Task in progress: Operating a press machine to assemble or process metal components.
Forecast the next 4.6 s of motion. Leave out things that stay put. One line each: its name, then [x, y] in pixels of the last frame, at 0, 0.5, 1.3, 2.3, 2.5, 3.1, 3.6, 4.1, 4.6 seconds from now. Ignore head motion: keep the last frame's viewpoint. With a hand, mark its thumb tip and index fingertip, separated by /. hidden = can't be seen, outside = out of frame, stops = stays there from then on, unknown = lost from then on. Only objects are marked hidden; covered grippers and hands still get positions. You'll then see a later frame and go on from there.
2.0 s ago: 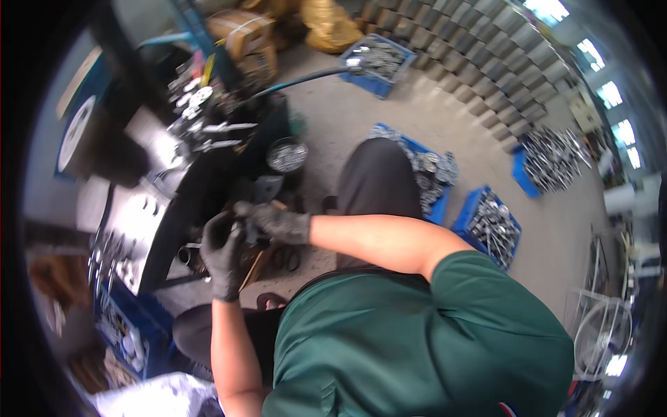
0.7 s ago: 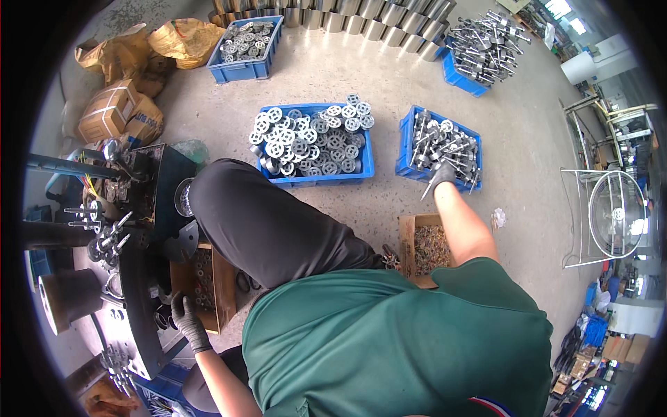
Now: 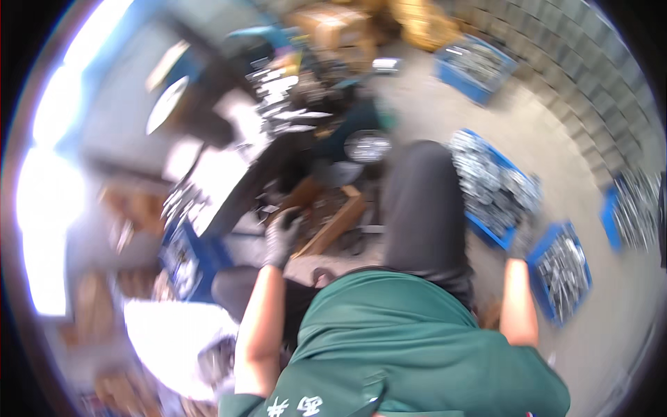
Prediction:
steel shaft with gear discs: hidden [183, 216] [184, 207] [194, 179] [194, 176] [202, 172] [205, 173] [219, 178] [151, 117]
left hand: [300, 219]/[299, 210] [283, 228]/[281, 219] [175, 199]/[179, 196] [213, 162]/[215, 161] [216, 166]/[213, 161] [221, 170]/[216, 164] [228, 165]/[225, 168] [238, 178]/[229, 173] [181, 118]/[164, 108]
right hand: [524, 215]/[523, 209] [427, 162]/[407, 147] [354, 203]/[349, 199] [243, 166]/[236, 157] [239, 167]/[234, 159] [183, 74]/[186, 65] [185, 77]/[190, 64] [294, 190]/[297, 179] [310, 222]/[313, 218]

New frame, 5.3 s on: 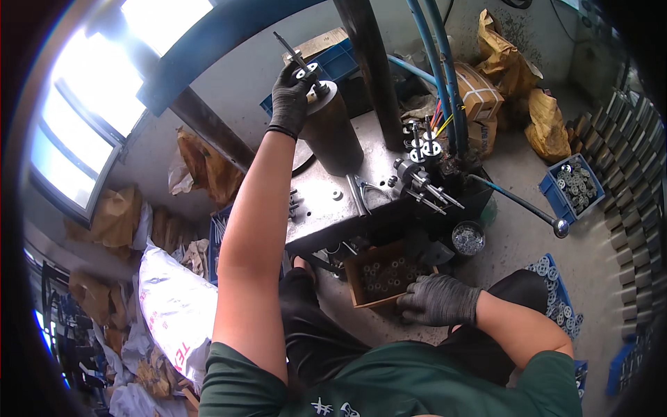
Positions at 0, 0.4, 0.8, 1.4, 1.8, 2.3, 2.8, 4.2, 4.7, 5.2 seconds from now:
steel shaft with gear discs: [305, 71] [312, 69] stops
blue press lever with ball knob: [518, 201] [518, 201] [509, 196] [505, 219] [506, 214] [507, 207] [508, 154] [497, 209] [499, 196] [500, 133]
left hand: [312, 73]/[301, 59] [323, 71]/[311, 57] [328, 69]/[313, 56] [328, 69]/[313, 59] [333, 68]/[316, 59] [332, 66]/[326, 61] stops
right hand: [407, 318]/[404, 304] [459, 270]/[455, 250] [528, 231]/[524, 211] [526, 271]/[521, 265] [531, 263]/[526, 259] [534, 252]/[525, 241] [525, 88]/[521, 80] [531, 252]/[522, 238] [544, 186]/[536, 170] [499, 52]/[500, 46]

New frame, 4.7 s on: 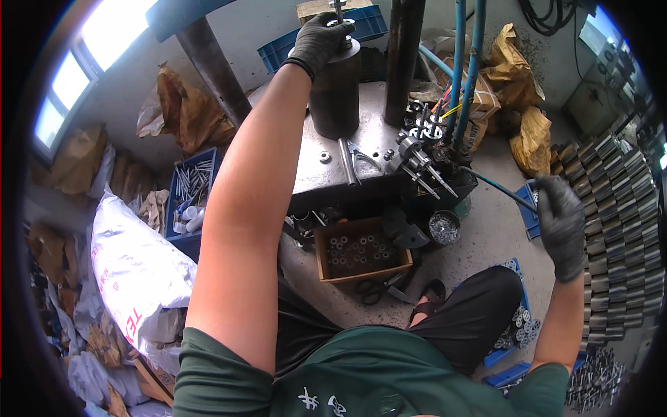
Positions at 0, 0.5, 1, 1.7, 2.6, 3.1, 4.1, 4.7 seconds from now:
steel shaft with gear discs: [341, 25] [337, 24] [361, 186] [403, 263] [517, 323] [439, 253] [506, 292] [504, 400]
blue press lever with ball knob: [505, 191] [508, 134] [518, 161] [522, 199] stops
left hand: [357, 25]/[346, 20] [354, 28]/[345, 19] [374, 218]/[369, 176] [379, 244]/[383, 237] [456, 324]/[485, 303] [420, 264]/[441, 248] [421, 286]/[440, 273] [362, 250]/[372, 242]
right hand: [544, 192]/[540, 177] [527, 65]/[527, 60] [548, 102]/[550, 95] [416, 246]/[403, 259] [520, 332]/[521, 302] [454, 245]/[427, 243] [517, 292]/[501, 282] [504, 389]/[504, 391]

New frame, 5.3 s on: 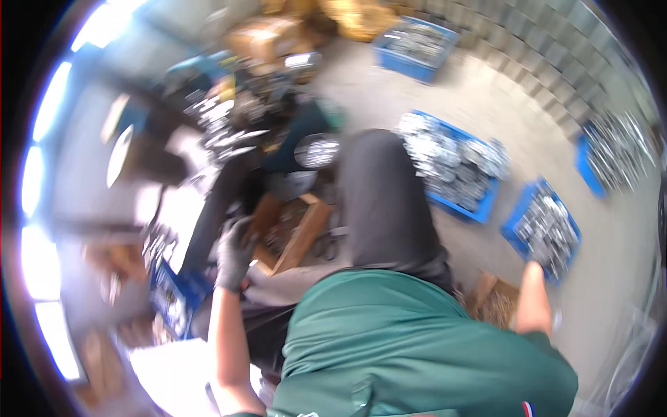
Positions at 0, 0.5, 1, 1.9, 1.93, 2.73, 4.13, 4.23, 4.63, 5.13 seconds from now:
steel shaft with gear discs: hidden [155, 231] [157, 229] [167, 211] [169, 208] [177, 192] [183, 208] [170, 207] [111, 139] [119, 126]
blue press lever with ball knob: [294, 77] [294, 77] [294, 77] [294, 77] [294, 77] [294, 77] [279, 88] [286, 84] [267, 93] [255, 96]
left hand: [255, 235]/[252, 221] [164, 243]/[166, 241] [155, 239]/[157, 234] [162, 202]/[166, 199] [163, 200]/[168, 197] [181, 189]/[183, 192] [195, 204]/[185, 201] [181, 205]/[170, 200] [119, 134]/[107, 133] [124, 121]/[111, 117]
right hand: [533, 229]/[537, 225] [435, 129]/[428, 116] [215, 211]/[205, 206] [166, 161]/[163, 162] [167, 155]/[165, 156] [212, 168]/[208, 164] [299, 84]/[297, 66] [309, 87]/[304, 67] [273, 107]/[269, 82] [274, 108]/[271, 86]

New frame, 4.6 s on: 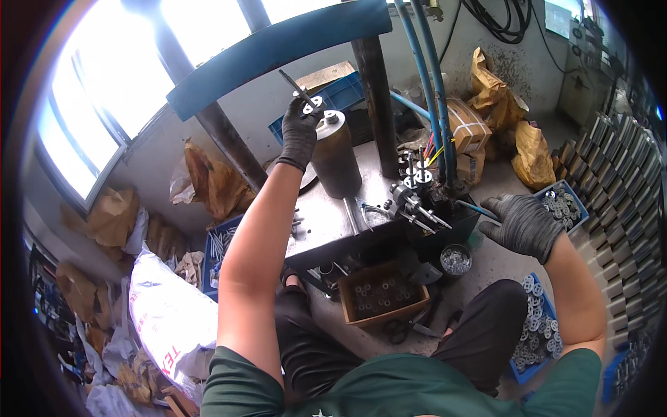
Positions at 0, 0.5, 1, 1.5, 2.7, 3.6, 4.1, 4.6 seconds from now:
steel shaft with gear discs: [313, 104] [325, 101] stops
blue press lever with ball knob: [488, 214] [478, 208] [478, 218] [483, 231] [485, 205] [489, 225] [487, 222] [488, 165]
left hand: [323, 109]/[311, 96] [333, 101]/[322, 85] [338, 102]/[325, 86] [340, 102]/[328, 86] [336, 100]/[333, 97] [336, 100]/[335, 97] [336, 100]/[334, 95] [340, 104]/[335, 96]
right hand: [486, 228]/[489, 203] [488, 231]/[490, 209] [495, 254]/[496, 235] [497, 274]/[498, 260] [508, 195]/[504, 187] [512, 261]/[505, 252] [514, 249]/[507, 238] [486, 100]/[485, 93]

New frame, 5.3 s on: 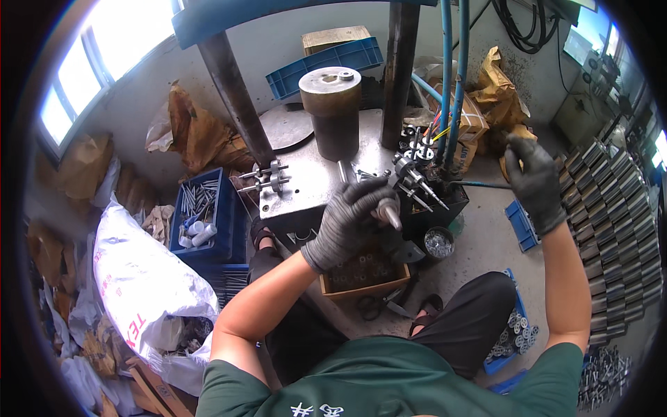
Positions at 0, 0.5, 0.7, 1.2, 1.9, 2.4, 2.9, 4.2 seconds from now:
steel shaft with gear discs: [381, 206] [399, 271] [397, 266] [367, 244] [373, 252] [384, 246] [528, 332] hidden
blue press lever with ball knob: [490, 186] [499, 207] stops
left hand: [379, 215]/[386, 188] [387, 275]/[406, 249] [387, 258]/[395, 241] [368, 245]/[368, 228] [371, 253]/[369, 231] [335, 217]/[345, 214] [352, 244]/[355, 236] [364, 285]/[370, 276]
right hand: [509, 153]/[508, 139] [411, 235]/[386, 246] [407, 236]/[388, 249] [400, 241]/[391, 239] [395, 238]/[382, 242] [399, 254]/[390, 266] [524, 334]/[523, 330] [523, 349]/[524, 345]

